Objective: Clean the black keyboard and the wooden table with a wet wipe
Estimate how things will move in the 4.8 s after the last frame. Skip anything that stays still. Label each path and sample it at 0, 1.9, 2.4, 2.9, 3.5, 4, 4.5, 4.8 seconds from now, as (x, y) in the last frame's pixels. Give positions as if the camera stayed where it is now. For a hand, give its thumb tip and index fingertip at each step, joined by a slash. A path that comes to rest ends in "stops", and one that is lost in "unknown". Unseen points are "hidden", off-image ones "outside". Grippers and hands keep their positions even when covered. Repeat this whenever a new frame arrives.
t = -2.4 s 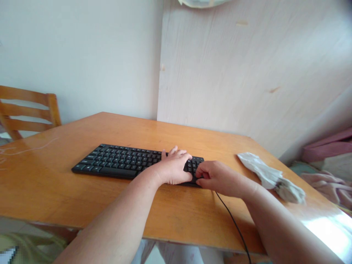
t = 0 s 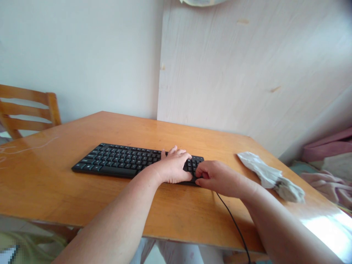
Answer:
small black keycap: hidden (205, 156) (199, 155) (198, 158) (197, 159) (197, 162) hidden hidden
left hand: (191, 179)/(192, 161) (204, 153)/(203, 152) (200, 151)/(200, 151) (203, 157)/(200, 153) (195, 153)/(199, 154) (198, 164)/(196, 160) (196, 172)/(197, 166) (193, 172)/(195, 166)

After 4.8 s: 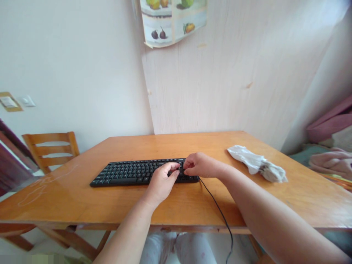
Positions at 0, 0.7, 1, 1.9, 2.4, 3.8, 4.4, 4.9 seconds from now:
left hand: (180, 171)/(182, 166) (179, 177)/(180, 175) (178, 178)/(180, 176) (178, 179)/(179, 178) (177, 176)/(180, 177) (178, 177)/(179, 178) (178, 178)/(180, 179) (176, 179)/(182, 179)

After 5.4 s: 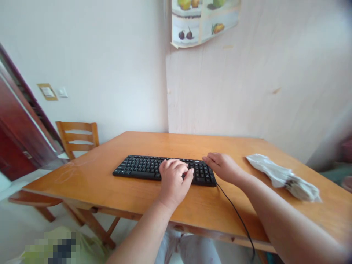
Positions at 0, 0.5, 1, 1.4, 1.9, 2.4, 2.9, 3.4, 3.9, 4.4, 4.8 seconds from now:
black smartphone: (62, 251) (62, 251) (62, 251) (62, 251) outside outside outside outside outside outside outside
left hand: (192, 171)/(189, 177) (130, 200)/(134, 198) outside outside outside outside outside outside outside outside outside
right hand: (204, 159)/(212, 167) (188, 176)/(199, 182) outside outside outside outside outside (77, 260)/outside (78, 261)/outside outside outside

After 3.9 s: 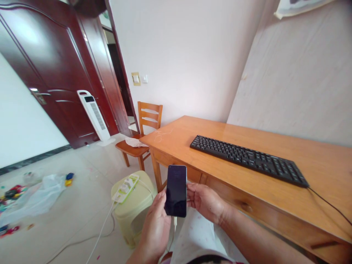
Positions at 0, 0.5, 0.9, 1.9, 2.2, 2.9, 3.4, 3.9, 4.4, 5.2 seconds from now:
black smartphone: (177, 191) (178, 192) (179, 191) (177, 192) (178, 189) (180, 169) (182, 166) (187, 154) (183, 151) (189, 144)
white charging cable: (174, 230) (174, 230) (174, 230) (174, 230) (174, 230) (174, 230) (174, 230) (175, 199) (166, 229) (165, 218)
left hand: (166, 194)/(170, 188) (170, 195)/(172, 191) (171, 195)/(171, 191) (172, 193)/(175, 186) (171, 192)/(175, 187) (170, 172)/(176, 168) (166, 166)/(175, 159) (176, 177)/(179, 177) (181, 176)/(183, 180) (174, 179)/(177, 175)
right hand: (188, 186)/(179, 188) (189, 188)/(182, 190) (189, 189)/(182, 192) (187, 186)/(181, 192) (188, 184)/(180, 191) (194, 157)/(174, 162) (195, 153)/(175, 160) (200, 143)/(182, 148) (196, 140)/(175, 146) (201, 131)/(183, 138)

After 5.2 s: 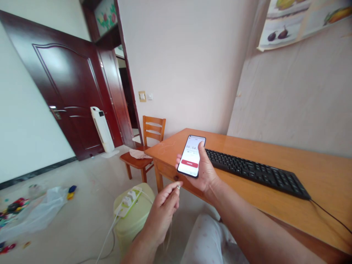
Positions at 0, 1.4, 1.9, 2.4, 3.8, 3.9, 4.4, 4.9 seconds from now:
black smartphone: (191, 156) (177, 176) (174, 177) (175, 177) (197, 184) (199, 185) (196, 182) (192, 179)
white charging cable: (170, 227) hidden (127, 203) (142, 205) stops
right hand: (202, 144)/(185, 151) (178, 166)/(171, 174) (176, 168)/(168, 177) (180, 167)/(168, 175) (199, 191)/(196, 182) (204, 182)/(198, 184) (209, 180)/(198, 185) (199, 202)/(195, 200)

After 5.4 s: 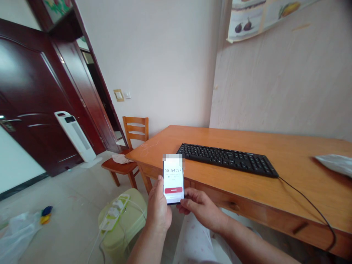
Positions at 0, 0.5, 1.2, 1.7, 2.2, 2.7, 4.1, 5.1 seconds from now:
black smartphone: (173, 181) (174, 185) (175, 185) (173, 186) (177, 187) (179, 189) (172, 187) (172, 186)
left hand: (164, 177)/(170, 176) (163, 180)/(170, 177) (160, 185)/(170, 180) (161, 183)/(168, 179) (167, 185)/(171, 179) (170, 189)/(174, 185) (162, 183)/(167, 183) (161, 183)/(167, 180)
right hand: (181, 201)/(179, 202) (183, 185)/(178, 182) (171, 191)/(174, 180) (172, 192)/(175, 181) (183, 173)/(186, 163) (177, 178)/(187, 158) (180, 187)/(179, 190) (179, 188)/(178, 194)

